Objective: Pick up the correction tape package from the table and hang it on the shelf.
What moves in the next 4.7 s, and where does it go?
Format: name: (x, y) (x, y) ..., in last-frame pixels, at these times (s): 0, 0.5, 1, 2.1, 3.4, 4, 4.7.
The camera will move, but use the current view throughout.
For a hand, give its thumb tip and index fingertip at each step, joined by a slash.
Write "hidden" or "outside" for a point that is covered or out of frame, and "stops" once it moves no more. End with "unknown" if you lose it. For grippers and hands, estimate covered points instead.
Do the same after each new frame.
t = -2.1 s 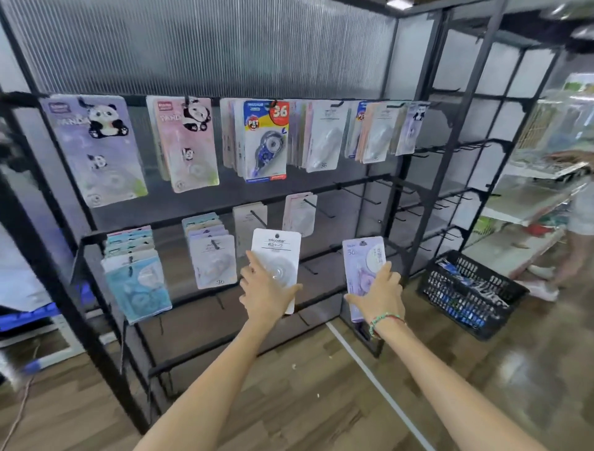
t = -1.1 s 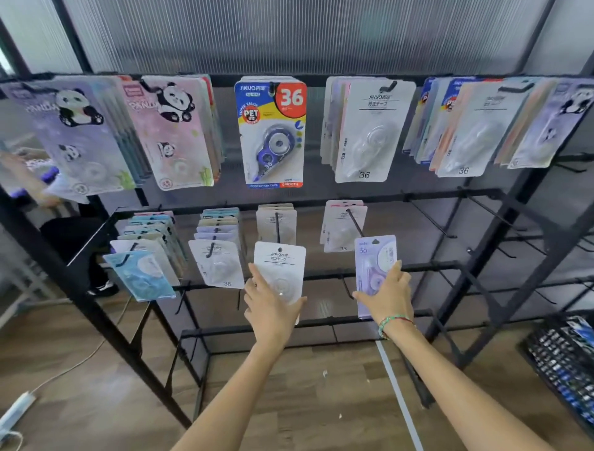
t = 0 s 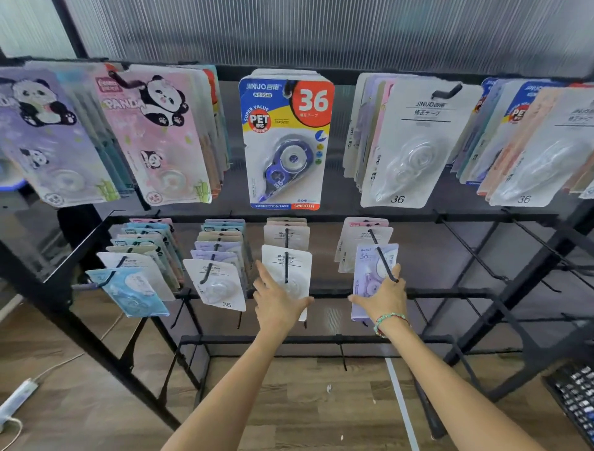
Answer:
white correction tape package: (287, 279) (288, 259) (293, 254) (293, 254) hidden hidden hidden
purple correction tape package: (374, 278) (369, 261) (372, 254) (372, 254) hidden hidden hidden
left hand: (313, 297)/(254, 261) (317, 270)/(260, 246) (315, 280)/(255, 245) outside unknown
right hand: (350, 297)/(397, 264) (347, 281)/(387, 248) (350, 287)/(397, 257) outside/(209, 429) unknown

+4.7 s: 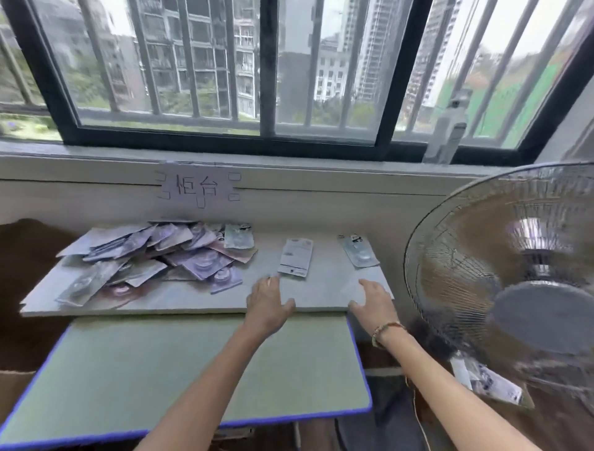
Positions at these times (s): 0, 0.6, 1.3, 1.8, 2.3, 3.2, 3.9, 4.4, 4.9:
green panda correction tape package: (296, 258) (296, 258) (298, 254) (290, 242) (283, 278) (281, 299) (273, 301) (305, 352) outside
teal panda correction tape package: (359, 250) (359, 250) (350, 259) (347, 272) (344, 277) (333, 304) (339, 307) (418, 390) hidden
left hand: (290, 295)/(276, 273) (313, 274)/(299, 253) (297, 265)/(293, 256) (284, 227)/(285, 228) (289, 257)/(279, 242) (293, 312)/(281, 289) (288, 319)/(252, 279) (327, 391)/(288, 311) outside
right hand: (351, 300)/(360, 279) (347, 270)/(357, 258) (347, 267)/(351, 259) (343, 282)/(348, 271) (341, 286)/(346, 270) (325, 317)/(341, 297) (325, 327)/(358, 302) (376, 405)/(465, 396) unknown

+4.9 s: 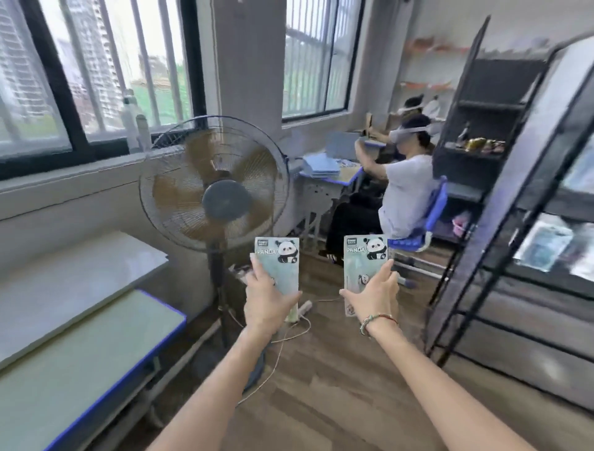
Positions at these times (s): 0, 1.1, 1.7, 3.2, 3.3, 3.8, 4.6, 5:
green panda correction tape package: (278, 274) outside outside outside outside outside outside outside
teal panda correction tape package: (366, 272) outside outside outside outside outside outside outside
left hand: (303, 291)/(250, 251) outside outside outside outside outside outside outside
right hand: (341, 286)/(397, 258) outside outside outside outside outside outside outside

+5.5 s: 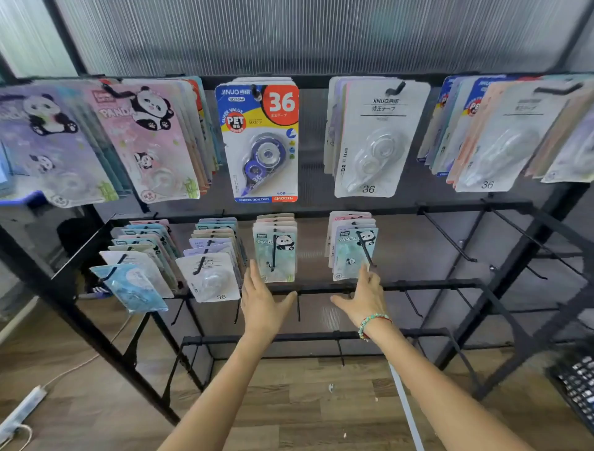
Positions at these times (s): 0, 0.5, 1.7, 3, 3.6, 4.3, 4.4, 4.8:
left hand: (295, 292)/(249, 260) (298, 363)/(261, 320) unknown
right hand: (330, 294)/(363, 262) (353, 354)/(366, 303) unknown

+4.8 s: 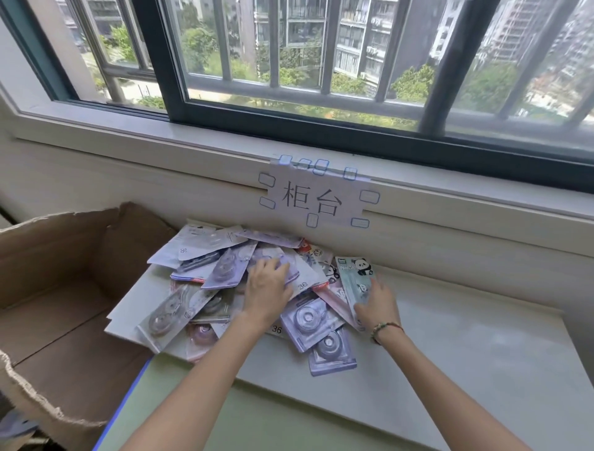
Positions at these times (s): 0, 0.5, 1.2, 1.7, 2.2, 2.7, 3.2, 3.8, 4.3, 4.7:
lavender correction tape package: (272, 266) (277, 285) (295, 293) (335, 313) outside hidden hidden hidden hidden hidden
mint panda correction tape package: (357, 287) (366, 305) (383, 314) (440, 337) outside hidden hidden hidden hidden hidden
left hand: (286, 286)/(286, 269) (303, 300)/(285, 282) (307, 320)/(266, 267) (350, 348)/(308, 276) outside/(442, 425) unknown
right hand: (361, 303)/(368, 286) (347, 321)/(372, 305) (360, 336)/(403, 305) (404, 357)/(471, 335) outside unknown

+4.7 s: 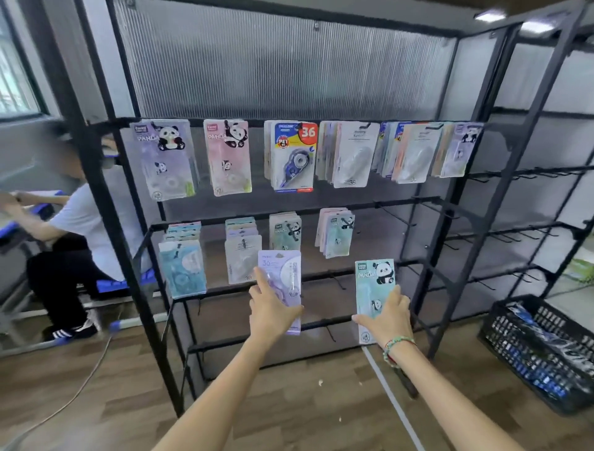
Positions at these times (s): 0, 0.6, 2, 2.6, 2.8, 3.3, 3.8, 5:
lavender correction tape package: (280, 288) (306, 266) (296, 256) (290, 245) (289, 244) (296, 241) (296, 241) hidden
mint panda correction tape package: (376, 298) (374, 255) (354, 251) (342, 240) (343, 239) (344, 237) (344, 237) hidden
left hand: (302, 305)/(254, 266) (324, 280)/(278, 254) (310, 267)/(271, 247) (305, 259)/(270, 238) (307, 258)/(267, 239) (306, 264)/(272, 244) (261, 325)/(220, 306) unknown
right hand: (351, 316)/(398, 285) (363, 272)/(386, 242) (342, 266)/(364, 238) (330, 253)/(357, 230) (330, 254)/(360, 231) (330, 259)/(343, 240) (287, 302)/(283, 270) unknown

